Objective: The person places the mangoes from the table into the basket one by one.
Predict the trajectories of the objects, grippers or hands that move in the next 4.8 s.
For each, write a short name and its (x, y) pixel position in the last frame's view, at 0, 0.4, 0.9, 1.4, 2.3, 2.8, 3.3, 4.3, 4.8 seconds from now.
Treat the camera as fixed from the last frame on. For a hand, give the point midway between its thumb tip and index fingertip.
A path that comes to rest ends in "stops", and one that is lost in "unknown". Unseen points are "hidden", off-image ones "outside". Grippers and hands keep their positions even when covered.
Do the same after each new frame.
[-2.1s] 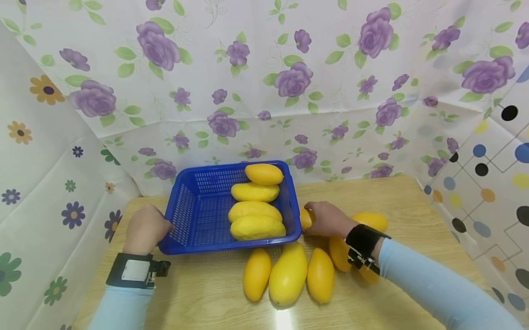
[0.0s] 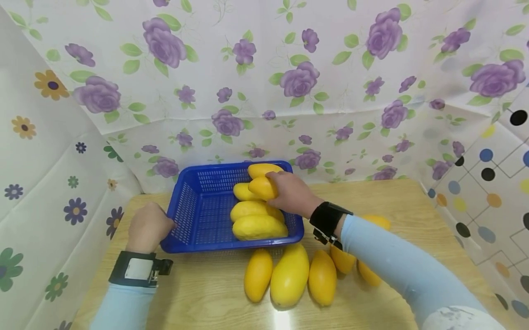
orange-yellow mango: (264, 188) (264, 188) (263, 194) (269, 196) (273, 194) stops
orange-yellow mango: (377, 223) (377, 223) (377, 223) (377, 223) (377, 223) (371, 228) (370, 225) (298, 189) (262, 199)
right hand: (264, 188) (264, 188) (265, 193) (276, 184) (343, 207) (357, 223) (355, 221) (292, 194) (260, 204)

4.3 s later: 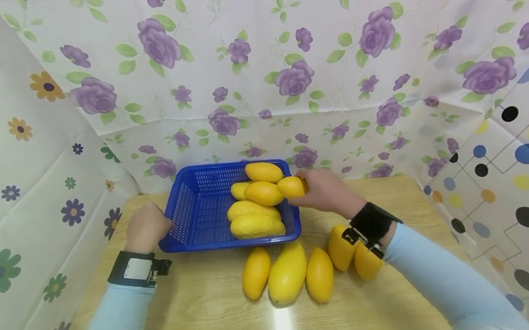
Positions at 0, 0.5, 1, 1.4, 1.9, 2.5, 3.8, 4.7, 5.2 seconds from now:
blue plastic basket: (230, 206) (231, 206) (230, 206) (230, 206) (231, 207) (231, 206) (239, 204) stops
orange-yellow mango: (293, 187) (258, 197) (260, 202) (261, 203) (266, 207) (279, 205) stops
left hand: (167, 226) (168, 226) (167, 226) (167, 226) (167, 227) (168, 227) (179, 222) (255, 265) (290, 270)
right hand: (289, 192) (257, 203) (259, 203) (259, 202) (264, 195) (290, 187) (293, 191) stops

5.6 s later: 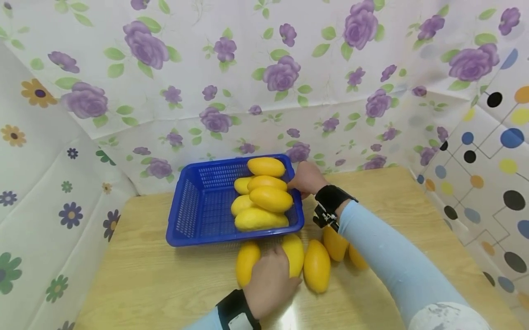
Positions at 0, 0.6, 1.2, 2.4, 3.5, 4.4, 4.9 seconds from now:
large yellow mango: (289, 258) (288, 259) (237, 209) (216, 191) (213, 198) stops
left hand: (286, 263) (284, 270) (239, 210) (211, 194) (204, 201) (227, 206) (251, 253)

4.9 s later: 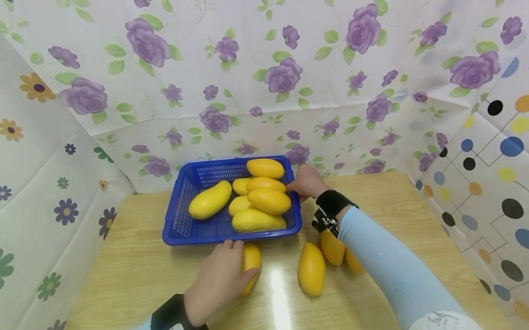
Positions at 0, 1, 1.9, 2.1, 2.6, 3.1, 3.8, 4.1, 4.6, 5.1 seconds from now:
orange-yellow mango: (250, 266) (255, 261) (255, 264) (247, 252) (210, 213) (213, 213) (219, 226) (219, 226) (215, 227) (207, 228)
left hand: (248, 255) (252, 266) (256, 265) (247, 250) (209, 215) (210, 212) (211, 218) (213, 214) (238, 210) (284, 234)

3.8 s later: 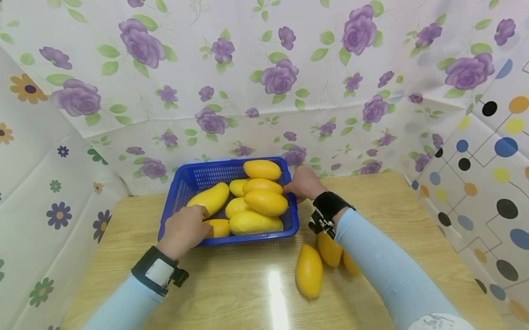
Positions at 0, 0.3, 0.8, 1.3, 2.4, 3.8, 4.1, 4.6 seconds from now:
orange-yellow mango: (309, 271) (309, 271) (309, 271) (309, 271) (313, 270) (281, 267) (252, 223) (214, 189)
left hand: (208, 220) (210, 216) (234, 212) (281, 237) (310, 259) (280, 265) (251, 223) (214, 190)

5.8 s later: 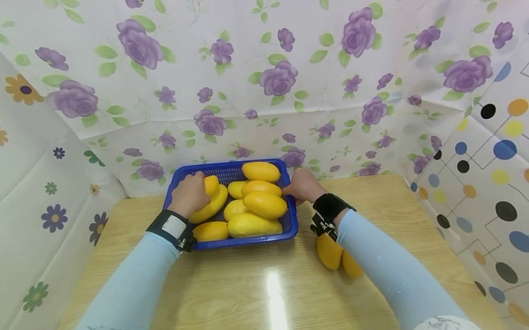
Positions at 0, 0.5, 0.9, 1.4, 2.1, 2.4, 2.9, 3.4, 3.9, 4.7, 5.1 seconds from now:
orange-yellow mango: (351, 264) (351, 264) (351, 264) (351, 264) (351, 264) (351, 264) (351, 264) (351, 264) (353, 255) (358, 248) (350, 217)
left hand: (203, 186) (203, 186) (203, 186) (196, 189) (168, 214) (168, 216) (170, 219) stops
right hand: (283, 193) (283, 193) (283, 193) (283, 194) (283, 194) (283, 194) (287, 194) (328, 203) (353, 243) (351, 247) (344, 219)

